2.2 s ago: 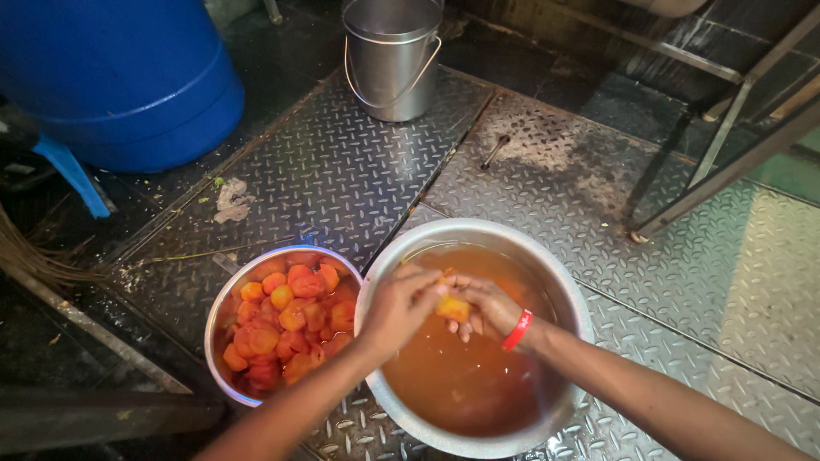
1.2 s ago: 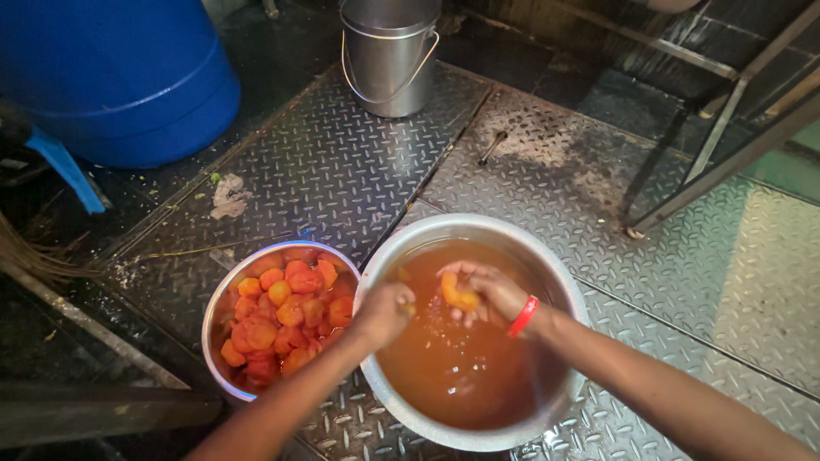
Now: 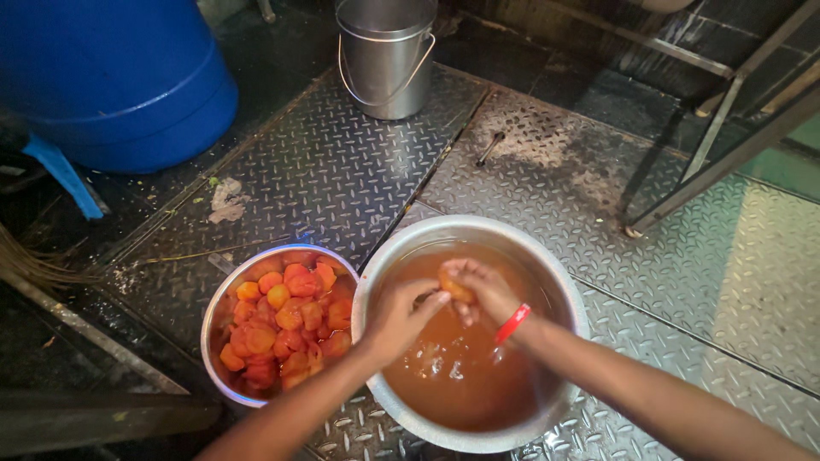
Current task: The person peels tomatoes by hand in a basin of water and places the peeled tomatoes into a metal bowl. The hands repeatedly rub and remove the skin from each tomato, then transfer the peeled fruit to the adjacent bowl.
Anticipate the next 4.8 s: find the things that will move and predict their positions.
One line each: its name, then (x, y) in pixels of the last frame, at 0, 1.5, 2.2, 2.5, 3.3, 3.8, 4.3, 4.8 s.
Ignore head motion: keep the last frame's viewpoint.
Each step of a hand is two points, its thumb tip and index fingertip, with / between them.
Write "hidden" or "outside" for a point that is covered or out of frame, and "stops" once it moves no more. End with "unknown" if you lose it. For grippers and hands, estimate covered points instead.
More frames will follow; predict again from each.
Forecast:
yellow-orange tomato: (456, 287) (458, 357) (464, 369) (465, 364) (458, 351) (467, 362) (475, 359) (471, 367)
left hand: (440, 301)/(440, 295) (423, 337)/(423, 328) (421, 347)/(422, 348) (448, 364)/(445, 350) (456, 371)/(443, 344) (434, 365)/(434, 366) (436, 350)/(432, 330) (443, 364)/(444, 358)
right hand: (455, 272)/(444, 270) (466, 353)/(456, 341) (469, 360)/(457, 349) (470, 353)/(458, 344) (471, 347)/(458, 334) (460, 365)/(457, 350) (485, 357)/(463, 341) (456, 368)/(453, 363)

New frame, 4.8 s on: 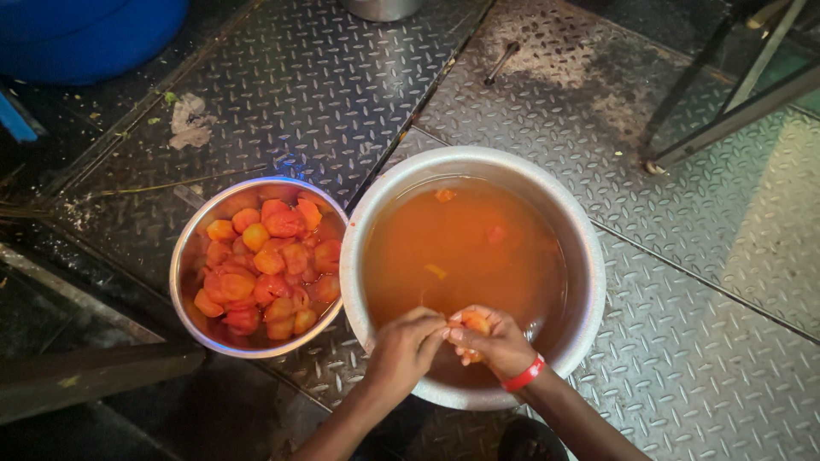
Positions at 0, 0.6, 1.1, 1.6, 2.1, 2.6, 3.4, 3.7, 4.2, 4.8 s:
yellow-orange tomato: (473, 329) (453, 309) (427, 328) hidden hidden hidden hidden hidden hidden hidden
orange-red tomato: hidden hidden hidden hidden hidden hidden (449, 301) (448, 305) (454, 310) (473, 306)
left hand: (443, 332)/(444, 324) (437, 301)/(419, 276) (431, 301)/(446, 317) (258, 266)/(253, 256) (366, 309)/(352, 275) (411, 305)/(414, 288) (450, 302)/(450, 284) (449, 315)/(448, 284) (446, 310)/(445, 302) (422, 290)/(421, 274)
right hand: (456, 330)/(452, 324) (472, 338)/(458, 280) (456, 330)/(442, 314) (463, 355)/(471, 352) (481, 351)/(480, 343) (442, 344)/(442, 342) (446, 324)/(449, 281) (465, 299)/(446, 285) (455, 309)/(443, 290) (481, 317)/(469, 286)

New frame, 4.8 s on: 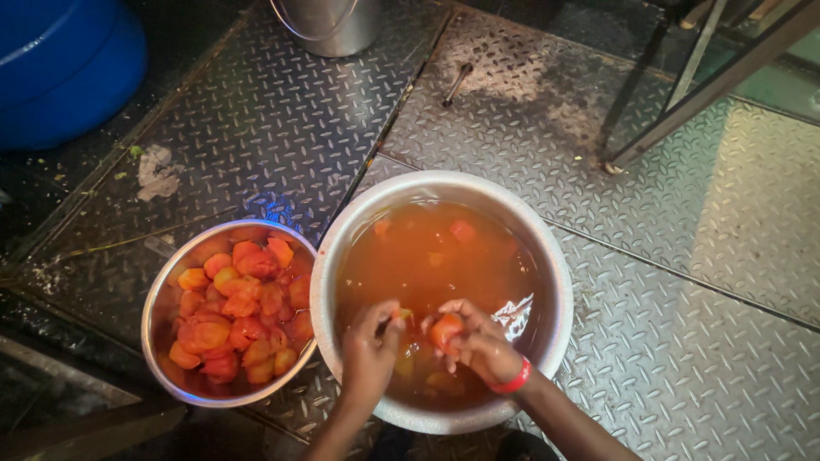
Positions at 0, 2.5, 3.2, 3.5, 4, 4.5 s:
left hand: (396, 320)/(394, 304) (518, 281)/(521, 262) (441, 335)/(434, 320) (435, 336)/(434, 324) (424, 325)/(424, 308) (431, 341)/(428, 332)
right hand: (455, 341)/(441, 311) (498, 322)/(496, 295) (449, 329)/(443, 308) (449, 331)/(441, 311) (460, 316)/(446, 306) (447, 340)/(439, 323)

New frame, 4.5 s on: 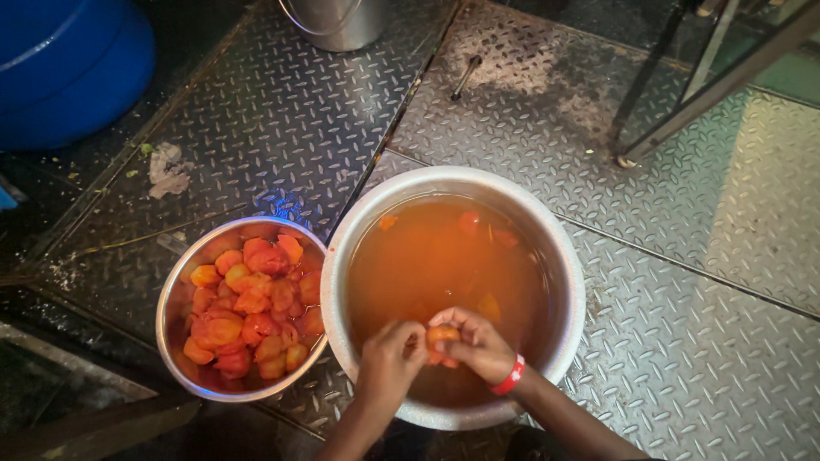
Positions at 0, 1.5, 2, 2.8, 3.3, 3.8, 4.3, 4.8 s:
orange-red tomato: (442, 342) (450, 343) (445, 349) (431, 330) (433, 331) (438, 338) (446, 325) (450, 312)
left hand: (422, 344)/(419, 335) (407, 327)/(397, 297) (429, 354)/(427, 347) (427, 347)/(417, 315) (423, 338)/(416, 320) (418, 344)/(421, 336) (403, 327)/(403, 320) (413, 330)/(393, 289)
right hand: (439, 342)/(432, 325) (455, 342)/(437, 326) (438, 369)/(421, 335) (440, 325)/(422, 316) (445, 318)/(426, 318) (435, 338)/(426, 328) (455, 329)/(443, 309) (445, 331)/(436, 290)

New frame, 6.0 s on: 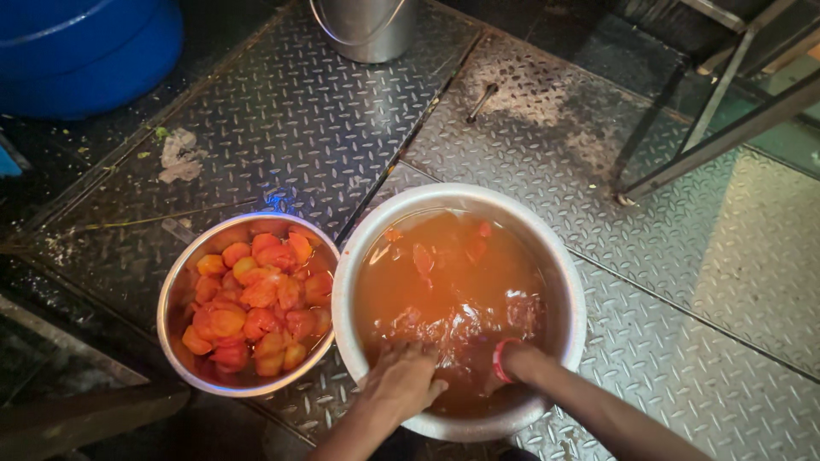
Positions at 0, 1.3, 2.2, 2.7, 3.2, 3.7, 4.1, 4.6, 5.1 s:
red tomato: hidden hidden (454, 331) (468, 336) (460, 328) (462, 329) (454, 338) (466, 344) (459, 334)
left hand: (443, 381)/(431, 343) (412, 336)/(415, 318) (439, 337)/(441, 323) (417, 315)/(417, 300) (448, 341)/(446, 331) (441, 334)/(435, 312) (441, 344)/(439, 335) (424, 327)/(419, 304) (455, 357)/(459, 346)
right hand: (495, 383)/(475, 365) (468, 336)/(469, 328) (453, 344)/(447, 310) (476, 335)/(459, 313) (455, 338)/(449, 319) (472, 327)/(459, 312) (458, 345)/(444, 327) (471, 342)/(451, 322) (466, 328)/(454, 319)

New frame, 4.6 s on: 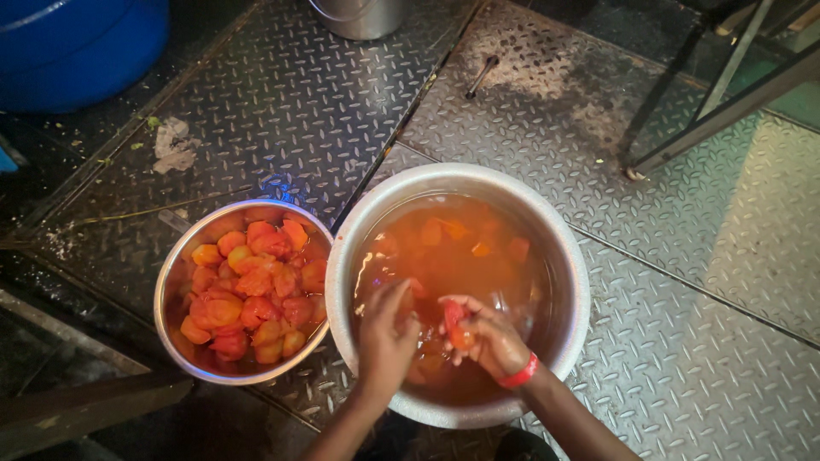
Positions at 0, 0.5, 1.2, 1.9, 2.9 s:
left hand: (414, 312)/(408, 289) (447, 341)/(451, 330) (457, 344)/(450, 316) (442, 340)/(433, 335) (437, 333)/(433, 319)
right hand: (463, 325)/(444, 305) (459, 311)/(446, 303) (474, 303)/(450, 288) (451, 318)/(433, 312) (443, 339)/(436, 300)

